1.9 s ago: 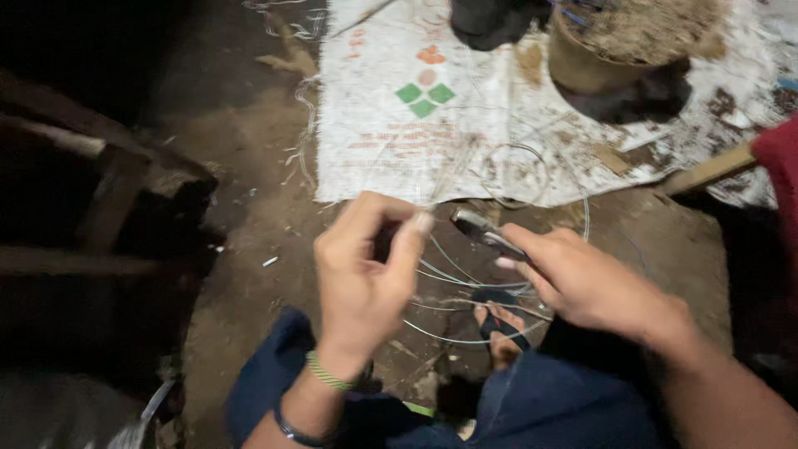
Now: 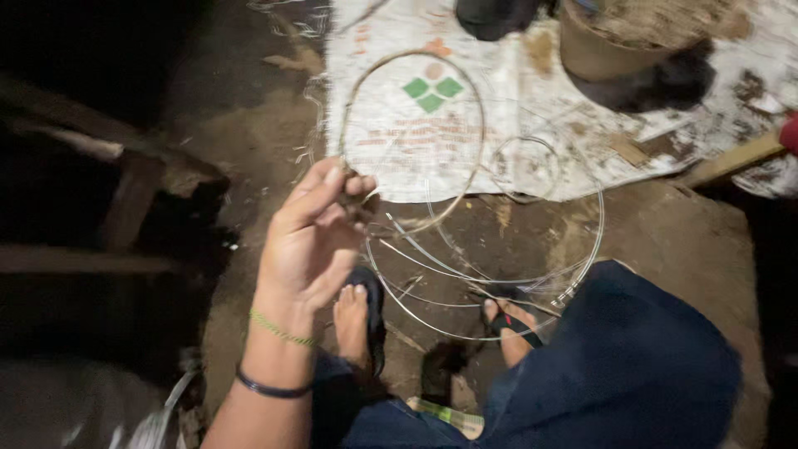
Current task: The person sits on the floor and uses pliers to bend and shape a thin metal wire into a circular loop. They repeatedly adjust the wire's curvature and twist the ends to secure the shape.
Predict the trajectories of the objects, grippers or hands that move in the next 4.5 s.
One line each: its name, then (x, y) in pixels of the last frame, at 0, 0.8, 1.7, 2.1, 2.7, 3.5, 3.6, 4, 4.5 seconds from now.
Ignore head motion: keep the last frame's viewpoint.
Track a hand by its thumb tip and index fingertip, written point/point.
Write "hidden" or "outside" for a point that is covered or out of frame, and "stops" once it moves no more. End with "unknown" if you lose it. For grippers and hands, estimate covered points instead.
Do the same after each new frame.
twine-wrapped wire loop: (413, 141) (389, 103) (389, 121) (402, 131) (405, 113) (444, 148) (447, 150) (440, 190) (447, 194)
black and orange pliers: hidden (729, 221) (426, 284) (434, 265) (436, 268) (445, 264) (446, 260) (468, 239) (477, 240)
left hand: (329, 171)/(342, 167) (303, 148)/(312, 149) (313, 169)/(322, 163) (328, 171)/(338, 168) (307, 171)/(315, 171) (344, 186)/(353, 189) (348, 187)/(356, 190) (387, 195)/(389, 199) (412, 205)/(414, 211)

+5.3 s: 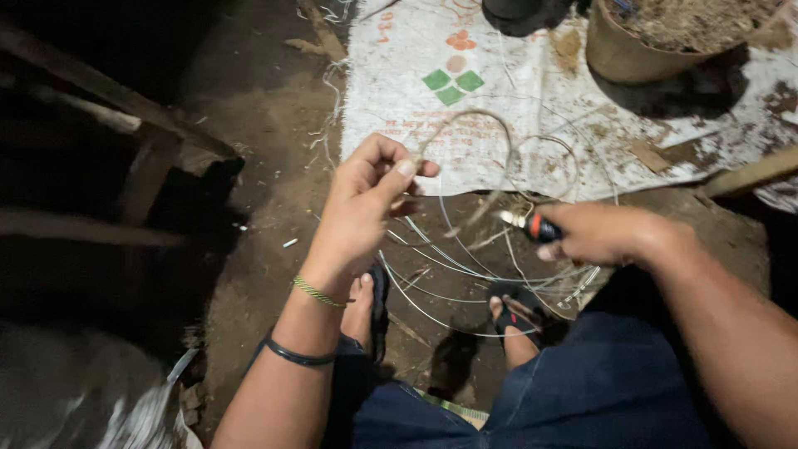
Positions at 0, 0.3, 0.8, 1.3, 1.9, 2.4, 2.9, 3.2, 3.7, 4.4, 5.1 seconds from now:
twine-wrapped wire loop: (461, 168) (471, 191) (490, 208) (541, 215) (471, 226) (483, 231) (540, 257) (522, 249) (537, 246) (458, 161) (499, 213)
black and orange pliers: (536, 227) (678, 175) outside hidden hidden hidden hidden hidden hidden hidden hidden
left hand: (411, 163)/(411, 167) (438, 185)/(436, 188) (461, 201)/(458, 210) (482, 205)/(481, 210) (447, 206)/(449, 212) (429, 203)/(434, 207) (441, 209)/(449, 216) (465, 226)/(464, 226) (499, 266)/(496, 202) (441, 190)/(438, 186) (443, 198)/(444, 211)
right hand: (538, 256)/(542, 229) (659, 192)/(671, 176) outside (630, 235)/(632, 191) (487, 213)/(470, 190) (501, 183)/(473, 157) (459, 247)/(440, 249) (481, 169)/(477, 165) (516, 132)/(512, 126) (531, 233)/(546, 224) (485, 193)/(479, 182)

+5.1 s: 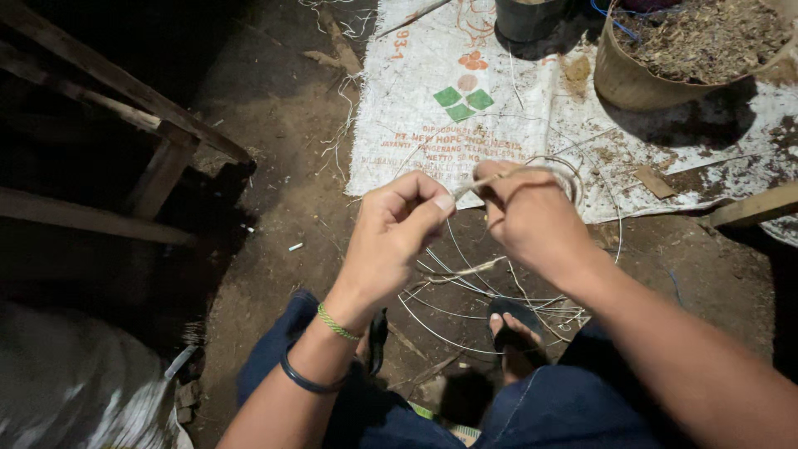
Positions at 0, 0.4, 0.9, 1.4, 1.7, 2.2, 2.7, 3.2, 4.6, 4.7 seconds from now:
twine-wrapped wire loop: (499, 218) (521, 237) (485, 217) (469, 230) (470, 230) (477, 226) (486, 239) (460, 236) (480, 229) (489, 232)
left hand: (445, 201)/(446, 214) (466, 238)/(472, 245) (455, 223)/(458, 224) (444, 204)/(444, 199) (443, 201)/(439, 205) (461, 212)/(451, 215) (485, 266)/(474, 247) (483, 269)/(473, 257) (463, 241)/(453, 243) (476, 255)/(463, 254)
right hand: (486, 199)/(481, 189) (449, 154)/(446, 151) (439, 212)/(439, 205) (464, 203)/(456, 213) (471, 215)/(476, 214) (474, 222)/(481, 211) (487, 215)/(472, 249) (488, 248)/(491, 252) (500, 228)/(508, 225) (504, 215)/(490, 218)

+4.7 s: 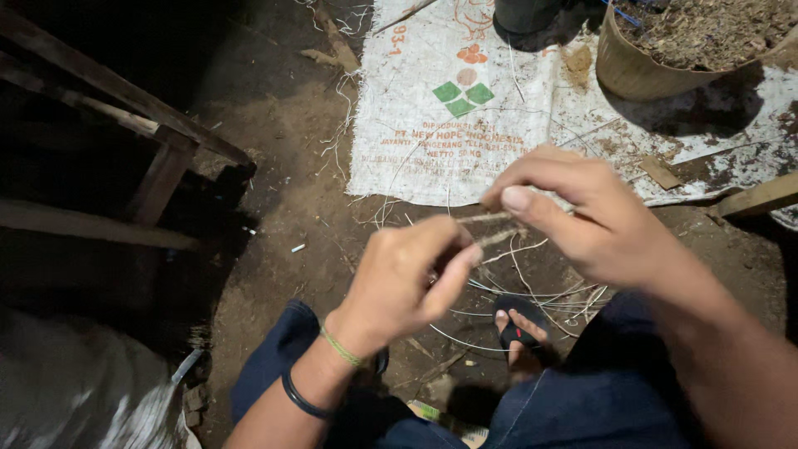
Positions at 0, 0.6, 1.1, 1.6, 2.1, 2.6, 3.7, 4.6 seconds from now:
twine-wrapped wire loop: (486, 228) (467, 240) (446, 194) (470, 230) (444, 190) (491, 196) (515, 271) (482, 232)
left hand: (474, 252)/(461, 251) (483, 285)/(472, 276) (465, 234)/(459, 229) (458, 221)/(457, 224) (462, 228)/(456, 225) (465, 225)/(455, 234) (481, 274)/(465, 273) (463, 226)/(460, 233)
right hand: (501, 210)/(488, 213) (491, 256)/(498, 260) (488, 242)/(493, 228) (492, 241)/(480, 219) (486, 229)/(488, 226) (479, 226)/(483, 215) (510, 258)/(490, 272) (487, 240)/(498, 225)

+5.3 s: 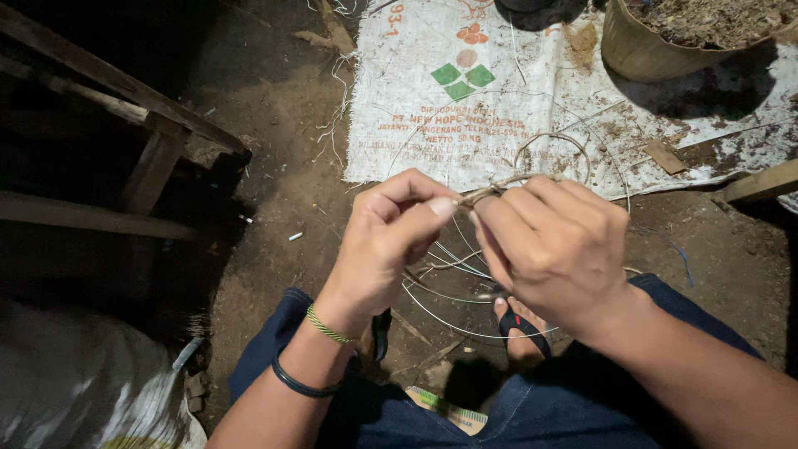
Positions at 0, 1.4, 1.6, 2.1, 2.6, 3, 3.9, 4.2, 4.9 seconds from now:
twine-wrapped wire loop: (480, 237) (456, 208) (469, 251) (484, 271) (483, 324) (578, 274) (611, 176) (618, 237) (492, 309)
left hand: (442, 209)/(449, 210) (451, 217)/(449, 190) (451, 214)/(453, 200) (447, 228)/(459, 208) (412, 205)/(450, 219) (408, 202)/(442, 201) (442, 224)/(463, 210) (439, 214)/(462, 212) (455, 246)/(452, 232)
right hand: (479, 218)/(495, 221) (489, 214)/(473, 203) (483, 207)/(473, 197) (485, 201)/(478, 199) (478, 223)/(467, 228) (471, 212)/(458, 225) (488, 229)/(465, 260) (481, 216)/(476, 243) (477, 222)/(477, 220)

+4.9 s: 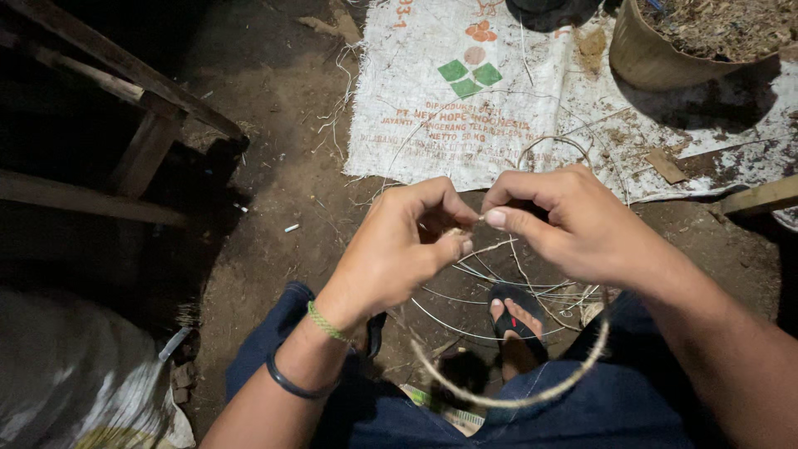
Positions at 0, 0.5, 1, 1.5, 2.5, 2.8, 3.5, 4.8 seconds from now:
twine-wrapped wire loop: (501, 309) (493, 292) (464, 230) (441, 263) (468, 248) (480, 231) (466, 326) (510, 309)
left hand: (467, 243)/(465, 229) (458, 234)/(469, 170) (459, 237)/(469, 154) (452, 219)/(473, 198) (449, 222)/(447, 178) (467, 229)/(470, 199) (413, 223)/(419, 157) (455, 195)/(465, 180)
right hand: (491, 220)/(490, 219) (495, 215)/(494, 227) (486, 230)/(474, 225) (491, 238)/(473, 227) (491, 219)/(481, 215) (495, 216)/(477, 202) (482, 205)/(469, 219) (491, 193)/(467, 206)

